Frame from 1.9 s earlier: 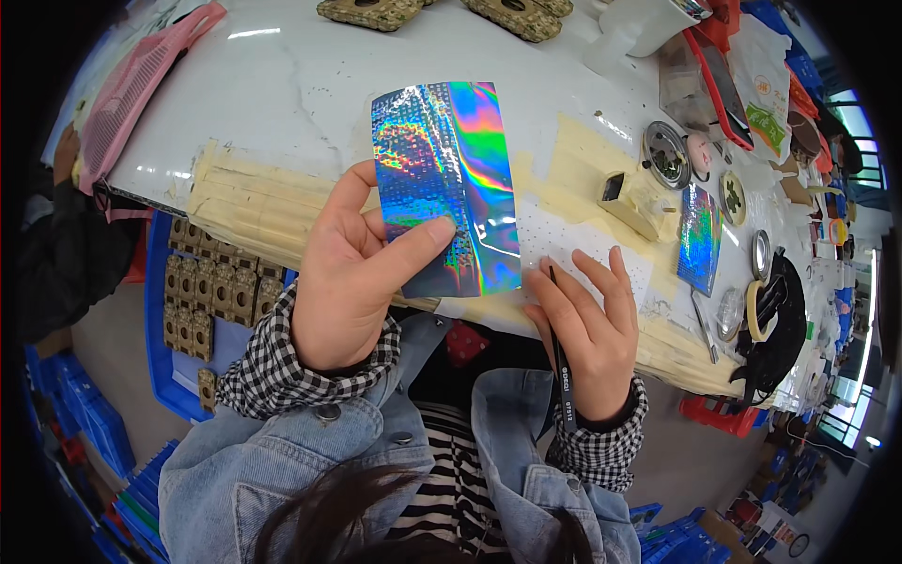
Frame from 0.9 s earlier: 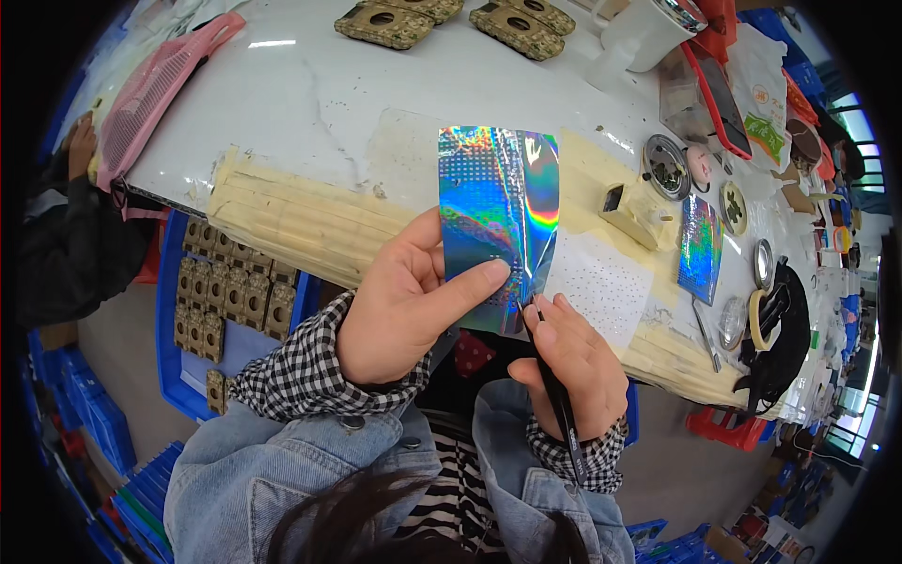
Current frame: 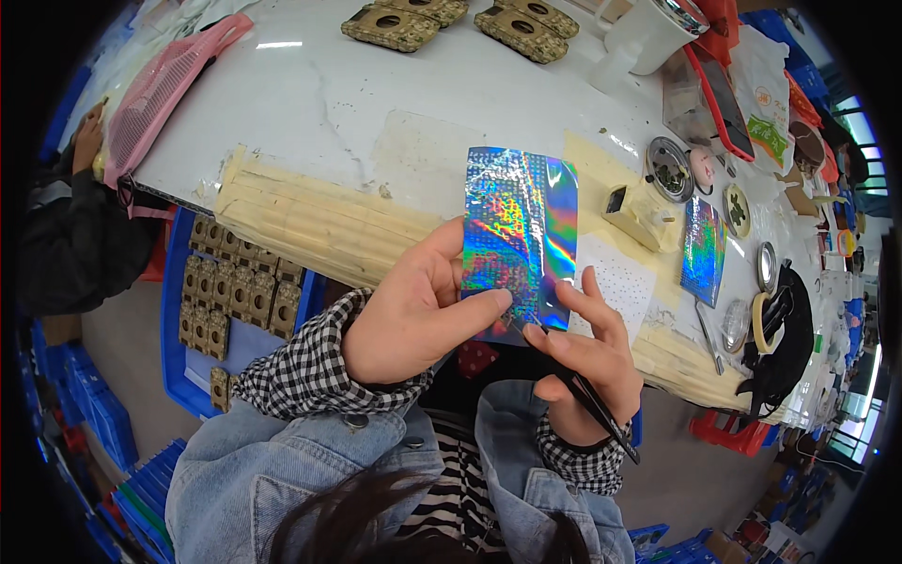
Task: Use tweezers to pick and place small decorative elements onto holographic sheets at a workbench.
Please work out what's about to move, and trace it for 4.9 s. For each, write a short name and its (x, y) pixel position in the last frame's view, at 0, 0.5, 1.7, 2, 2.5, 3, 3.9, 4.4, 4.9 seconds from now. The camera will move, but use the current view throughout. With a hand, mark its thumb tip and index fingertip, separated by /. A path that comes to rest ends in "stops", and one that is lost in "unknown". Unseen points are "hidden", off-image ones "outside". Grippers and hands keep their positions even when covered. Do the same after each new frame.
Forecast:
holographic sticker sheet: (520, 244) (546, 263) (557, 256) (539, 239) (532, 242) (526, 241) (525, 239) (554, 307) (549, 285)
black tweezers: (586, 392) (604, 389) (581, 393) (572, 381) (571, 382) (566, 383) (575, 380) (661, 352) (651, 356)
left hand: (505, 295)/(518, 229) (516, 303)/(526, 249) (518, 301)/(509, 228) (512, 297)/(499, 223) (513, 298)/(500, 224) (511, 297)/(494, 231) (509, 295)/(496, 232) (493, 311)/(514, 277) (521, 343)/(542, 270)
right hand: (518, 384)/(546, 331) (541, 378)/(566, 322) (521, 359)/(554, 320) (513, 357)/(548, 318) (517, 355)/(550, 312) (514, 350)/(543, 310) (517, 346)/(547, 305) (646, 318)/(658, 312) (614, 305)/(649, 326)

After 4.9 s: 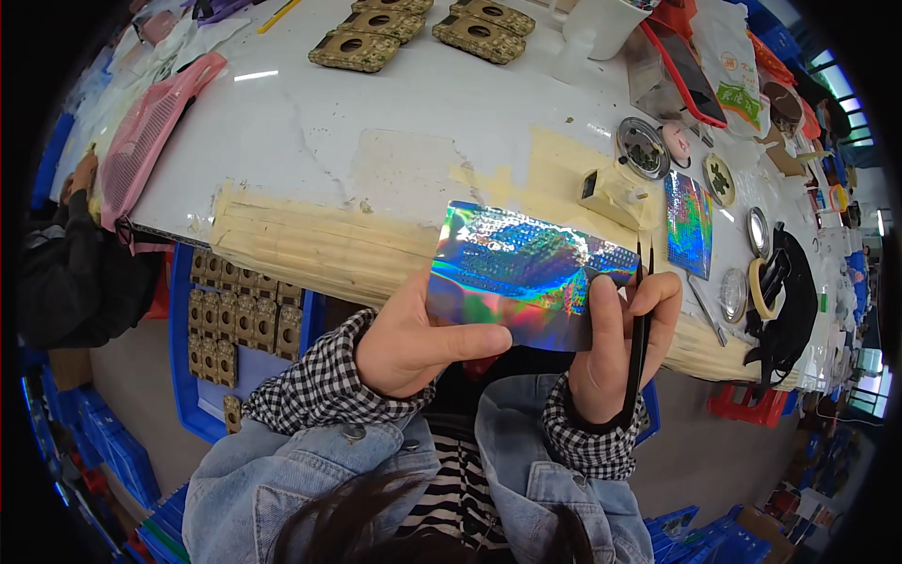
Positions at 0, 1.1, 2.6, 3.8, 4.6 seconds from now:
holographic sticker sheet: (528, 275) (506, 259) (497, 261) (518, 328) (513, 312)
black tweezers: (641, 333) (608, 332) (566, 379) (618, 349) (615, 346)
left hand: (505, 333)/(522, 263) (500, 294)/(505, 247) (496, 289)/(477, 227) (461, 330)/(484, 311) (466, 321)/(479, 323)
right hand: (596, 287)/(635, 303) (559, 304)/(599, 307) (518, 350)/(531, 323) (557, 330)/(601, 327) (557, 327)/(599, 326)

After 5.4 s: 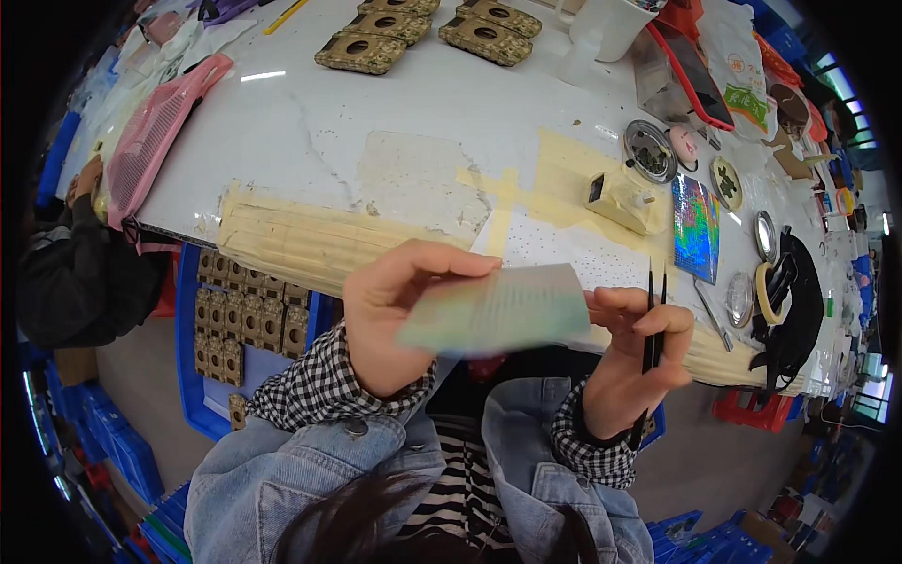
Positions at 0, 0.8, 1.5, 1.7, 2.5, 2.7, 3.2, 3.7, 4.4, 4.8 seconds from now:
holographic sticker sheet: (498, 309) (519, 259) stops
black tweezers: (651, 348) (566, 382) (567, 386) (570, 385) (563, 382) (563, 383) (559, 383) (552, 382) (542, 389) (544, 391)
left hand: (487, 301)/(487, 262) (504, 294)/(495, 240) (499, 294)/(477, 232) stops
right hand: (679, 381)/(639, 316) (505, 425)/(542, 330) (518, 356)/(531, 330) (523, 348)/(532, 327) (518, 342)/(526, 322) (518, 342)/(525, 321) (516, 341)/(523, 320) (507, 346)/(516, 320) (500, 357)/(507, 325) (498, 356)/(505, 326)

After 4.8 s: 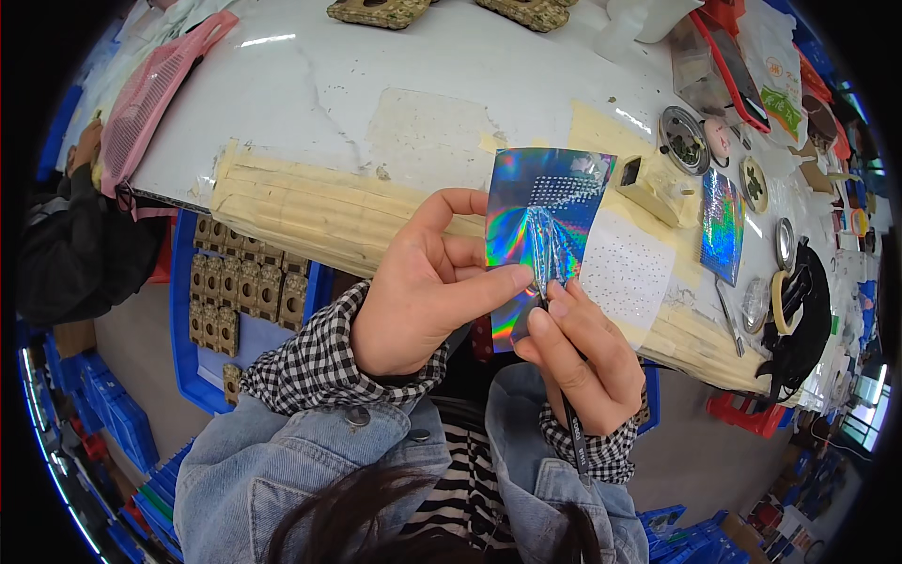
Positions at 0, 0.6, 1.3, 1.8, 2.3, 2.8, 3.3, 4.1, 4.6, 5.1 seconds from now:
holographic sticker sheet: (541, 243) (498, 199) (467, 186) (471, 186) (520, 217) (511, 218) (509, 221) (505, 225) (505, 227) (512, 223)
black tweezers: (562, 388) (607, 388) (570, 354) (620, 365) (587, 361) (580, 356) (575, 362) (579, 364) (573, 367) (543, 374)
left hand: (521, 272)/(499, 207) (481, 236)/(451, 175) (448, 207)/(419, 159) (459, 217)/(426, 160) (511, 265)/(489, 189) (510, 265)/(488, 190) (511, 267)/(488, 192) (509, 267)/(489, 196) (508, 260)/(491, 195) (510, 252)/(491, 195)
right hand: (514, 344)/(528, 315) (550, 350)/(578, 318) (537, 301)/(547, 273) (569, 312)/(588, 297) (512, 340)/(556, 292) (511, 332)/(549, 279) (511, 328)/(553, 281) (510, 338)/(553, 288) (509, 332)/(547, 287) (498, 332)/(515, 297)

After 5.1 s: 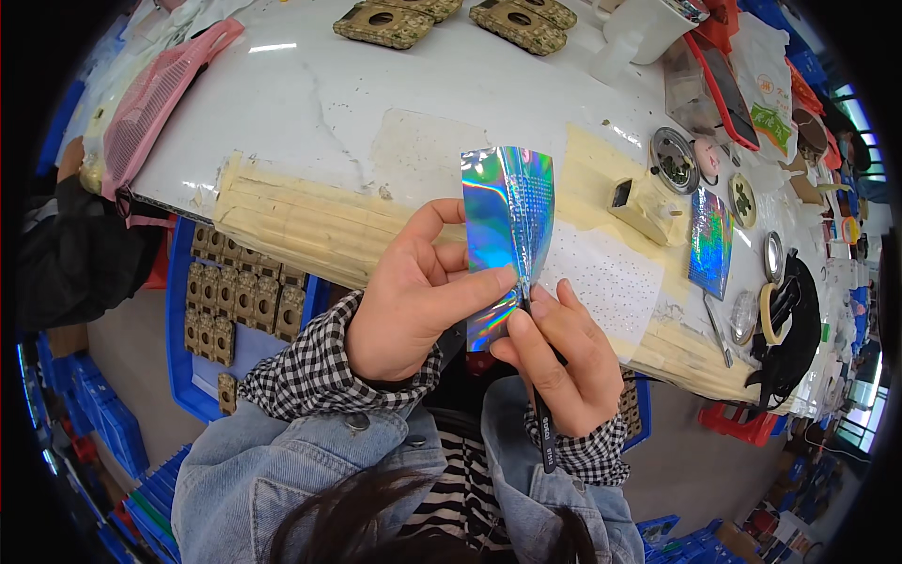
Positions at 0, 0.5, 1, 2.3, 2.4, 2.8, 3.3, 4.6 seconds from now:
holographic sticker sheet: (509, 244) (507, 246) (507, 247) (473, 206) (488, 216) (520, 238) (524, 243) (510, 246)
black tweezers: (537, 386) (538, 387) (543, 388) (608, 367) (619, 374) (576, 387) (568, 394) (558, 396)
left hand: (507, 272)/(488, 217) (505, 271)/(487, 216) (506, 272)/(487, 217) (462, 239)/(444, 181) (474, 250)/(470, 202) (503, 277)/(516, 234) (513, 296)/(509, 232) (514, 289)/(493, 226)
right hand: (494, 347)/(511, 314) (493, 349)/(510, 318) (494, 352)/(509, 317) (558, 326)/(582, 300) (557, 334)/(588, 302) (514, 355)/(540, 320) (508, 358)/(532, 324) (503, 360)/(525, 320)

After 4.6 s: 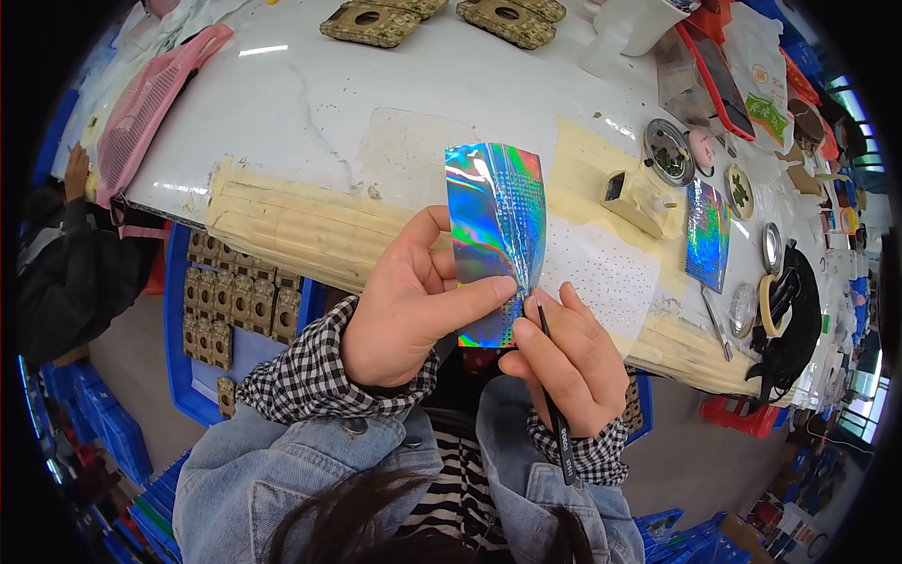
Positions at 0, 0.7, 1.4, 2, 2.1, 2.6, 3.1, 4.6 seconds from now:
holographic sticker sheet: (500, 243) (495, 244) (492, 244) (489, 245) (489, 245) (479, 221) hidden (505, 229)
black tweezers: (552, 395) (550, 397) (540, 388) (538, 389) (538, 389) (562, 392) (555, 368) (557, 386)
left hand: (505, 286)/(484, 223) (506, 286)/(485, 219) (506, 277)/(484, 215) (506, 283)/(487, 215) (503, 281)/(484, 214) (480, 259)/(453, 196) unknown
right hand: (496, 358)/(517, 318) (494, 356)/(514, 318) (490, 358)/(502, 316) (489, 357)/(498, 319) (489, 357)/(498, 319) (510, 362)/(526, 325) (524, 323)/(533, 296) (507, 344)/(526, 317)

